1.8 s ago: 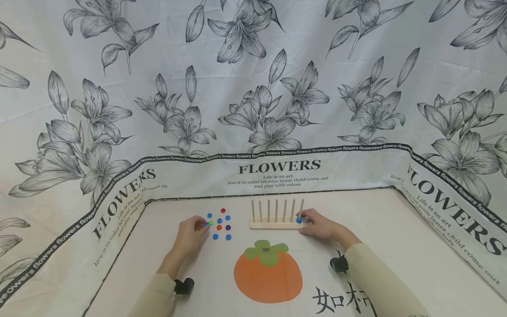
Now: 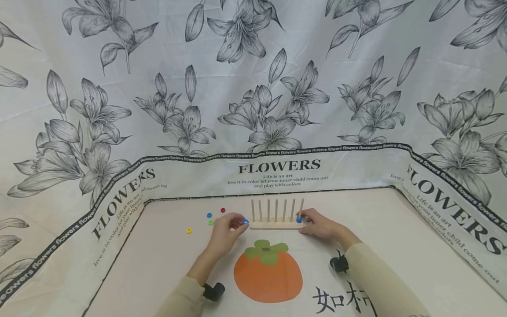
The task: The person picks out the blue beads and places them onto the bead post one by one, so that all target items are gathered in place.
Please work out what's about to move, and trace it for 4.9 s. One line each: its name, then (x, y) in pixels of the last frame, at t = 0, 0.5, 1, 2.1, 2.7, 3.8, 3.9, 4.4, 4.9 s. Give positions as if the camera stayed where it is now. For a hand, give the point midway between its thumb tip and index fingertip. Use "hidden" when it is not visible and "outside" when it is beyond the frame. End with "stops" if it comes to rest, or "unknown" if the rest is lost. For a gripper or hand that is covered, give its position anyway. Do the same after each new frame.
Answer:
blue bead: (246, 222) (257, 221) (268, 220) (287, 212) (295, 207) (302, 199) stops
left hand: (255, 222) (267, 221) (278, 220) (297, 211) (304, 206) (312, 198) (312, 198) (312, 197) (311, 202)

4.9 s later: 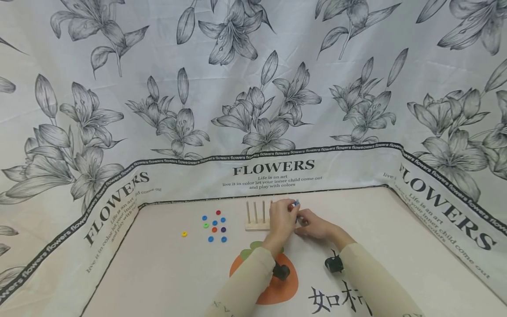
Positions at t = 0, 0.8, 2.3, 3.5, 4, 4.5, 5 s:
blue bead: (296, 203) (296, 209) hidden (294, 218) stops
left hand: (305, 202) (304, 210) (301, 214) (249, 223) (222, 229) (218, 236) (220, 238)

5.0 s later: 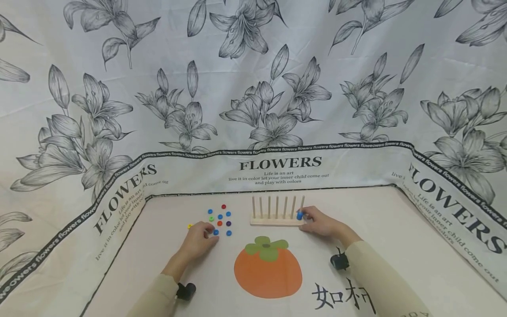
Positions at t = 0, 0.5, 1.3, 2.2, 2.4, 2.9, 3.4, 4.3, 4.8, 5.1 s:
blue bead: (215, 232) (216, 233) (216, 233) (216, 230) (219, 228) (229, 224) (243, 224) (260, 222) (269, 220) (273, 218)
left hand: (225, 232) (225, 232) (225, 233) (227, 229) (229, 228) (239, 225) (253, 223) (270, 222) (280, 220) (284, 218)

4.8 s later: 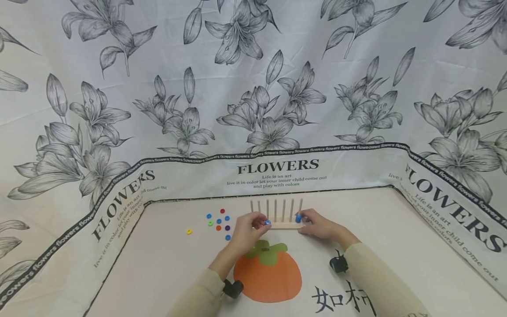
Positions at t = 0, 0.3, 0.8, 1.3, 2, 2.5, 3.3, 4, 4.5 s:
blue bead: (267, 223) (271, 221) (278, 220) (283, 216) (290, 212) (297, 206) (301, 201) stops
left hand: (278, 223) (282, 221) (288, 220) (293, 217) (300, 212) (307, 206) (310, 199) stops

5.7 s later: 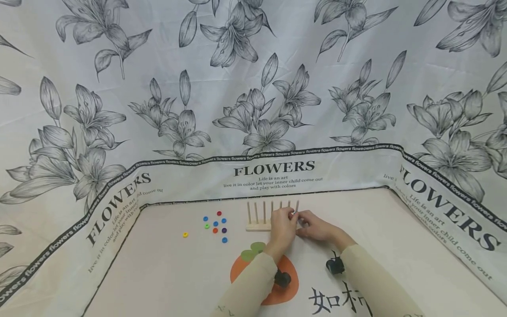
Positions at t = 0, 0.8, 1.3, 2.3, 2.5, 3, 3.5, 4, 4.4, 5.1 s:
blue bead: (224, 240) (224, 240) (224, 240) (224, 240) (224, 240) (224, 240) (224, 239) (224, 240) (223, 237) (231, 231)
left hand: (304, 211) (291, 215) (275, 222) (232, 237) (232, 237) (233, 238) (233, 239) (233, 240) (232, 238) (240, 231)

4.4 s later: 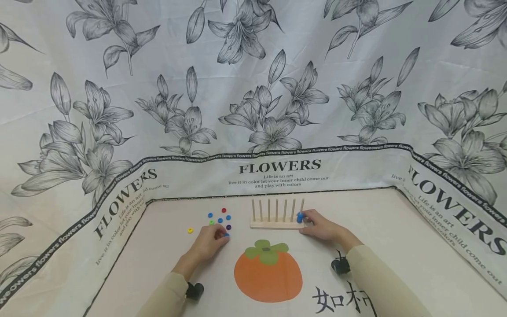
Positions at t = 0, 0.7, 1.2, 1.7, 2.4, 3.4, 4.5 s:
blue bead: (227, 234) (235, 228) (246, 227) (256, 225) (268, 224) (283, 218) (301, 203)
left hand: (237, 235) (245, 229) (255, 227) (266, 227) (279, 225) (292, 220) (311, 203)

